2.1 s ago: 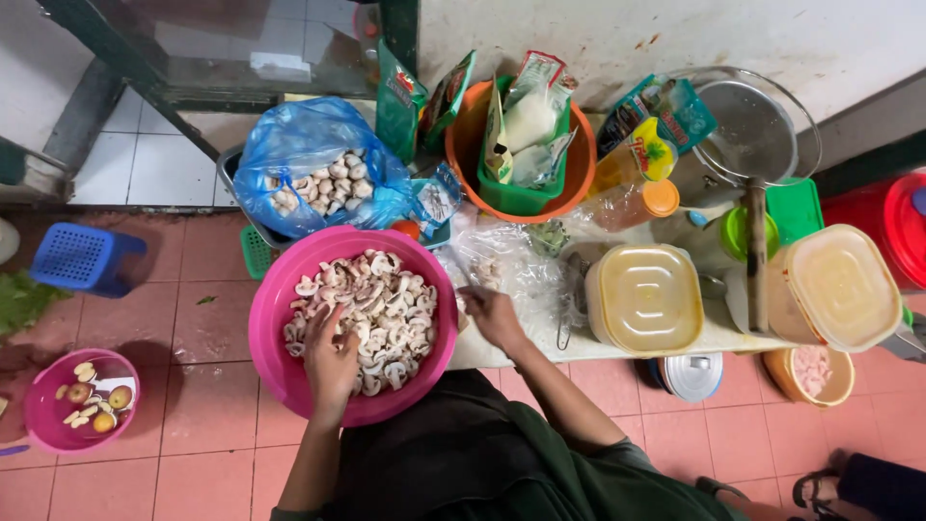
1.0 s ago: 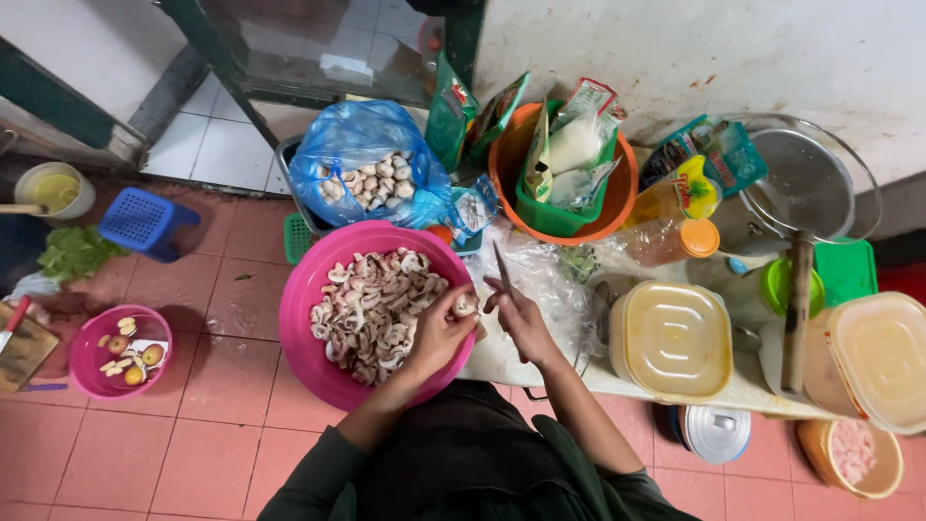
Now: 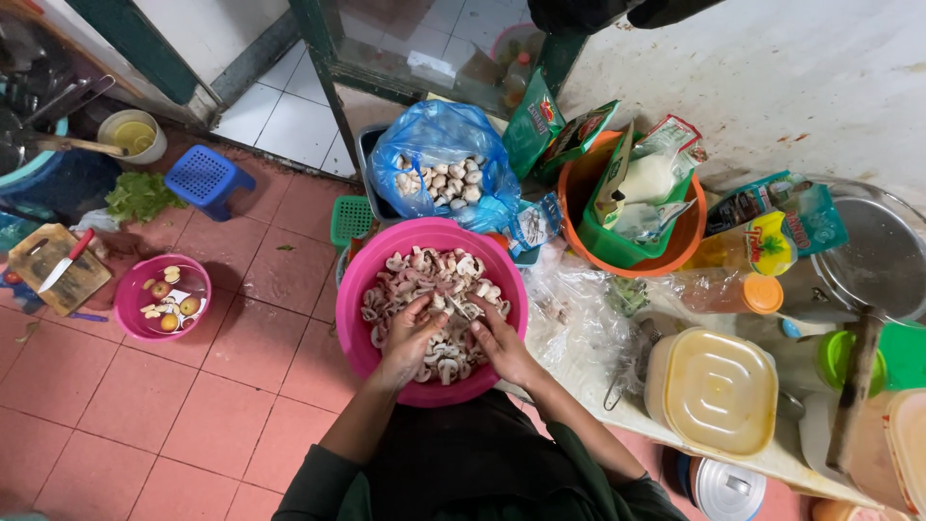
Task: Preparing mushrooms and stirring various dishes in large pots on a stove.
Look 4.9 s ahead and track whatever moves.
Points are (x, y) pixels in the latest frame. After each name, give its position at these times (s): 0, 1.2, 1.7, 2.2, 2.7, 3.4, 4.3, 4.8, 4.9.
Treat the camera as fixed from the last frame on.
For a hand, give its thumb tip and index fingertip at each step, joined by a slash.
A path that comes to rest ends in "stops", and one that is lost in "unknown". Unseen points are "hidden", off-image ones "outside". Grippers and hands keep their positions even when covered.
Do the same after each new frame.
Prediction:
red-handled kitchen knife: (466, 316) (449, 323) (475, 322) (587, 313) (550, 320) (612, 331) (467, 319) (459, 319) (458, 319)
white button mushroom: hidden hidden hidden hidden (548, 313) (590, 323) (455, 310) (444, 304) (443, 305)
left hand: (448, 316)/(448, 292) (440, 319)/(439, 293) (430, 328)/(431, 292) (447, 325)/(443, 297) (476, 339)/(476, 313) (536, 345)/(541, 315) (457, 324)/(457, 308) (448, 316)/(446, 298) (447, 318)/(448, 301)
right hand: (474, 320)/(468, 297) (454, 330)/(443, 305) (467, 327)/(467, 307) (574, 318)/(581, 312) (533, 323)/(543, 312) (602, 323)/(606, 318) (474, 331)/(465, 308) (467, 334)/(457, 305) (464, 332)/(456, 307)

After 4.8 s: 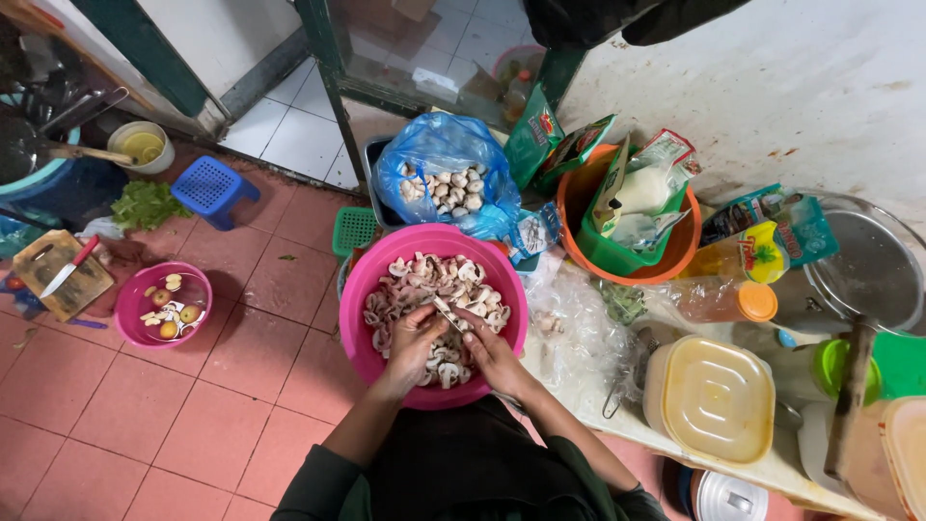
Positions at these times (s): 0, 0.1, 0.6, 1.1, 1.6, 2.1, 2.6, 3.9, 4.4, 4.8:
red-handled kitchen knife: (457, 321) (457, 322) (465, 321) (583, 320) (603, 325) (511, 303) (464, 326) (451, 336) (466, 329) (603, 338)
white button mushroom: hidden hidden hidden (576, 330) (593, 326) (476, 317) (452, 318) (437, 318) (443, 323) hidden
left hand: (446, 321)/(445, 303) (446, 322)/(447, 305) (439, 324)/(440, 304) (440, 325)/(442, 301) (450, 329)/(450, 307) (482, 334)/(475, 309) (454, 331)/(455, 315) (440, 330)/(435, 303) (432, 338)/(436, 315) (454, 334)/(454, 313)
right hand: (465, 336)/(456, 308) (463, 334)/(455, 310) (474, 326)/(474, 300) (577, 326)/(581, 321) (588, 327)/(596, 327) (512, 320)/(503, 318) (470, 335)/(465, 311) (459, 341)/(448, 315) (472, 328)/(461, 313) (595, 332)/(592, 323)

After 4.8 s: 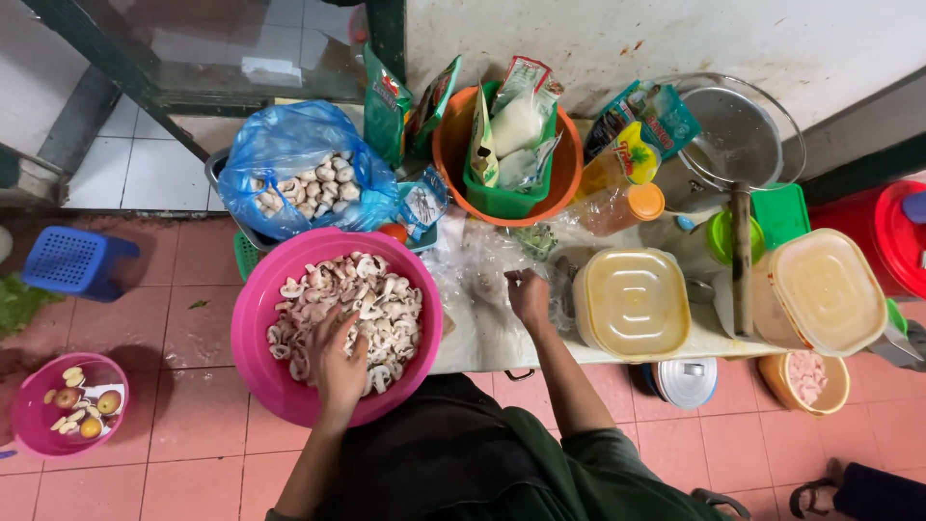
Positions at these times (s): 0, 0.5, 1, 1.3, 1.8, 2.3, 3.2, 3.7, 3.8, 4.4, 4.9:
red-handled kitchen knife: (521, 281) (501, 270) (537, 261) (556, 271) (457, 297) (375, 336) (366, 323) (352, 340) (351, 338) (393, 270) (399, 282)
white button mushroom: hidden (501, 283) (514, 272) (530, 256) (423, 293) (369, 327) (353, 330) (342, 329) (340, 329) hidden hidden
left hand: (363, 336)/(356, 315) (475, 299)/(482, 282) (500, 293)/(498, 262) (471, 283)/(477, 253) (425, 303)/(420, 281) (374, 343)/(370, 320) (355, 342)/(353, 318) (350, 338)/(342, 315) (351, 339)/(343, 315) (327, 252)/(323, 226) (303, 170)/(305, 158)
right hand: (512, 277)/(507, 270) (492, 293)/(498, 280) (509, 283)/(517, 265) (528, 271)/(526, 252) (442, 318)/(445, 277) (382, 341)/(369, 322) (376, 329)/(363, 316) (363, 348)/(345, 328) (362, 344)/(347, 325) (380, 292)/(377, 276) (383, 296)/(377, 277)

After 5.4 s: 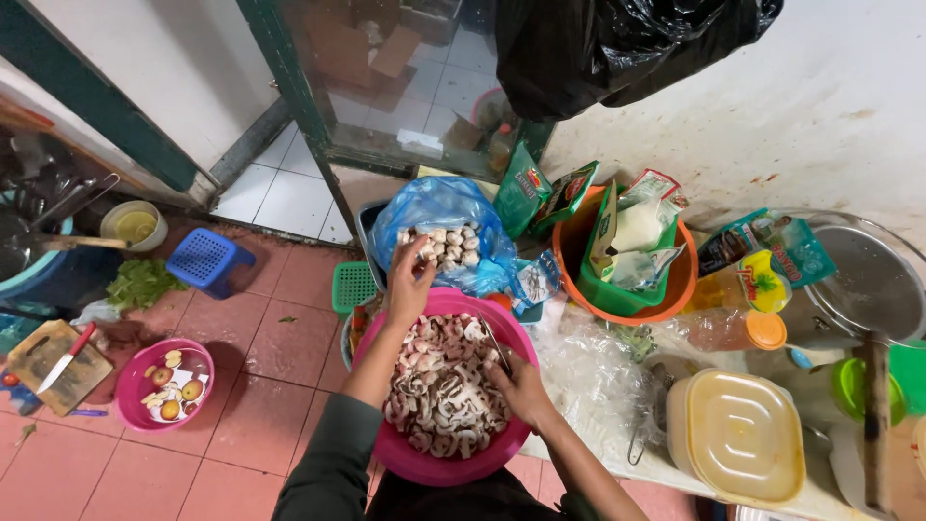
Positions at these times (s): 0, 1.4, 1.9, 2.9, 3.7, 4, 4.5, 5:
red-handled kitchen knife: (501, 355) (465, 392) (496, 395) (513, 355) (475, 385) (470, 394) (464, 406) (477, 387)
white button mushroom: (427, 252) (451, 379) hidden hidden hidden hidden hidden hidden
white button mushroom: hidden hidden hidden (454, 251) (448, 378) (455, 386) (446, 383) (449, 369)
left hand: (431, 262)/(426, 237) (456, 388)/(457, 375) (434, 288)/(439, 273) (459, 262)/(458, 240) (454, 391)/(449, 363) (459, 399)/(459, 371) (451, 392)/(446, 364) (444, 379)/(439, 343)
right hand: (487, 367)/(488, 354) (472, 405)/(461, 377) (485, 406)/(498, 421) (520, 365)/(507, 362) (486, 393)/(478, 369) (474, 404)/(464, 379) (472, 415)/(461, 382) (487, 398)/(475, 376)

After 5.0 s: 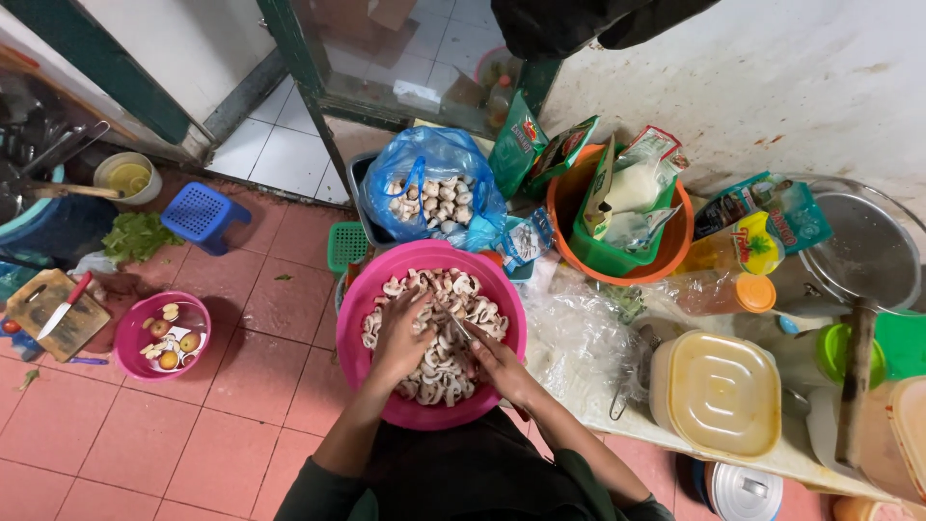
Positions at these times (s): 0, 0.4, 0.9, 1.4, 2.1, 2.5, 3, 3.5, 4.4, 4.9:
red-handled kitchen knife: (464, 334) (490, 330) (502, 319) (459, 323) (456, 330) (451, 333) (441, 340) (465, 329) (493, 300) (455, 333)
white button mushroom: hidden hidden (462, 199) (441, 309) (440, 320) (440, 326) (429, 324) (439, 310) hidden hidden
white button mushroom: hidden hidden hidden hidden hidden hidden hidden hidden (444, 225) (441, 318)
left hand: (433, 326)/(429, 292) (465, 211)/(456, 200) (467, 208)/(453, 198) (450, 324)/(443, 295) (444, 336)/(444, 317) (443, 339)/(446, 319) (435, 334)/(436, 315) (438, 323)/(432, 291) (435, 231)/(437, 211) (446, 333)/(445, 313)
right hand: (474, 344)/(463, 325) (498, 339)/(490, 326) (507, 328)/(498, 317) (470, 336)/(469, 304) (466, 342)/(456, 318) (458, 343)/(451, 320) (451, 351)/(440, 327) (475, 336)/(468, 320) (499, 310)/(491, 296) (467, 347)/(460, 314)

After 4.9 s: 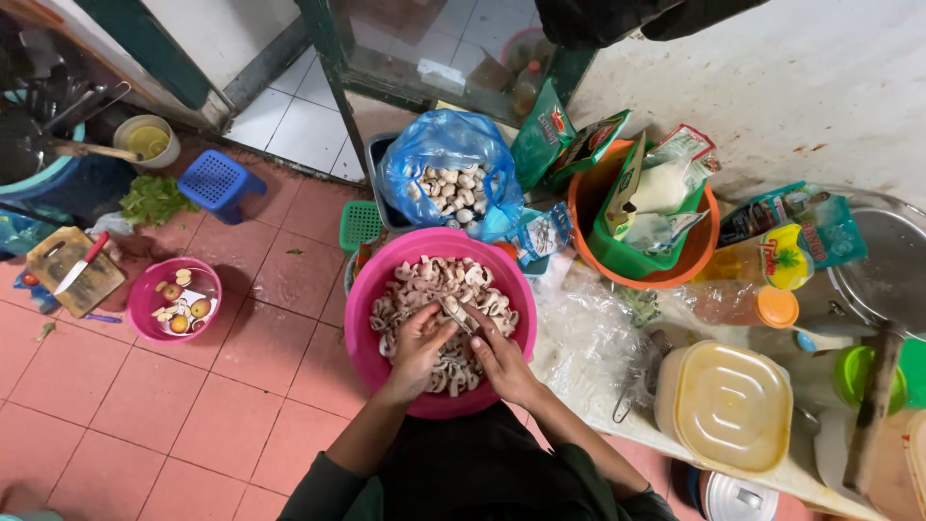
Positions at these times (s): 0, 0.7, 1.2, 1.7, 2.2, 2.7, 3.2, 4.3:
red-handled kitchen knife: (463, 324) (452, 328) (462, 316) (456, 330) (458, 332) (454, 337) (467, 320) (492, 287)
left hand: (454, 323)/(454, 303) (447, 330)/(450, 310) (450, 336)/(452, 312) (447, 328)/(448, 309) (447, 325)/(440, 295) (444, 324)/(436, 296) (446, 329)/(452, 295) (462, 280)/(459, 253)
right hand: (474, 339)/(469, 305) (462, 342)/(457, 315) (469, 332)/(461, 313) (461, 342)/(454, 313) (468, 344)/(465, 316) (467, 345)/(463, 311) (475, 327)/(471, 307) (498, 300)/(492, 276)

